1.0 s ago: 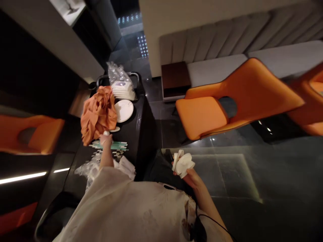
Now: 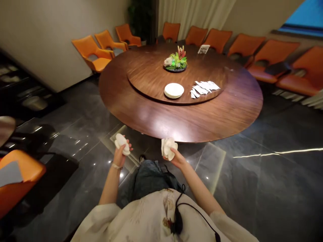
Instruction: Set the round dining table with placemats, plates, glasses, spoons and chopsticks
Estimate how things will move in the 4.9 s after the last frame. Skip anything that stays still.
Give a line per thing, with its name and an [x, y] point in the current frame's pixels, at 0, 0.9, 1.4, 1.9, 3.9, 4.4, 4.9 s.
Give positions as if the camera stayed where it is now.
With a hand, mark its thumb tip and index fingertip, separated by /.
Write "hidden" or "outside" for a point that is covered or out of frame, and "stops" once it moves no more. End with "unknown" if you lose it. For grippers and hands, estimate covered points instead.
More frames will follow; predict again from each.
bunch of small white spoon rests: [169, 149] [194, 94] [191, 90] [190, 86] hidden hidden hidden
bunch of small white spoon rests: [122, 144] hidden hidden [187, 90] stops
right hand: [169, 148]/[167, 146] [188, 98]/[189, 99] [185, 95]/[185, 93] [188, 93]/[184, 94] unknown

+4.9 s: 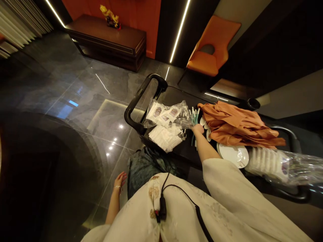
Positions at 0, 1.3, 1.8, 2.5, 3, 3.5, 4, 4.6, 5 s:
bunch of teal chopsticks: [195, 123] [148, 163] [145, 162] [147, 159] [110, 165] [5, 240] outside outside outside
bunch of black chopsticks: [185, 131] [184, 127] [184, 126] [212, 130] [130, 156] [36, 210] outside outside outside
left hand: [124, 173]/[126, 173] [148, 153]/[146, 152] [145, 153]/[142, 151] [154, 158]/[154, 152] [114, 158]/[116, 153] outside/[5, 226] outside outside outside
right hand: [191, 125]/[194, 126] [180, 123]/[189, 120] [180, 124]/[186, 122] [203, 128]/[202, 130] [122, 166]/[130, 161] [19, 240]/[32, 219] outside outside outside

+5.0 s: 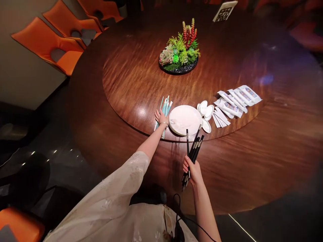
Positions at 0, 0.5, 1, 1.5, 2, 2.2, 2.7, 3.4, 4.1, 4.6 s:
bunch of black chopsticks: [192, 159] [153, 160] [138, 161] [145, 163] [146, 165] [142, 159] [142, 158] [140, 157] [140, 158] [143, 132]
left hand: [166, 117]/[161, 110] [157, 134]/[163, 137] unknown
right hand: [185, 156]/[188, 163] [152, 154]/[154, 154] [138, 154]/[142, 157] [143, 154]/[146, 156] [142, 154]/[146, 157] [139, 157]/[144, 159] [141, 154]/[144, 156] [141, 151]/[145, 154] [143, 153]/[144, 158] [140, 135]/[144, 129]

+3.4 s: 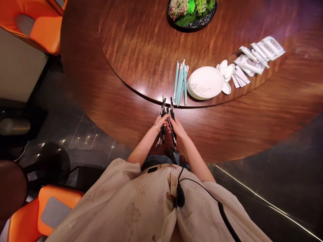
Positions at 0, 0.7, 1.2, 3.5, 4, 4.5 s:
bunch of black chopsticks: [168, 122] [168, 122] [162, 101] hidden hidden outside
right hand: [168, 116]/[169, 121] [170, 118]/[169, 124] [161, 104]/[163, 98] outside outside unknown

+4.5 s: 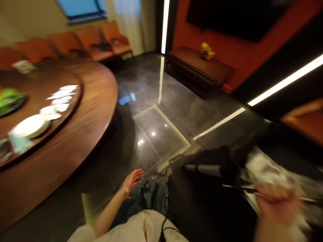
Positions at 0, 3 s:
left hand: [135, 168]/[139, 170] [224, 205]/[221, 207]

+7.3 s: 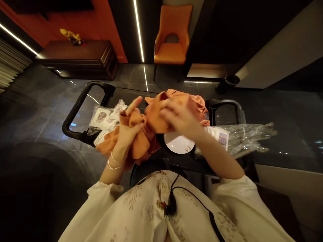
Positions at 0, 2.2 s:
right hand: [162, 107]/[159, 112] [180, 101]/[177, 106]

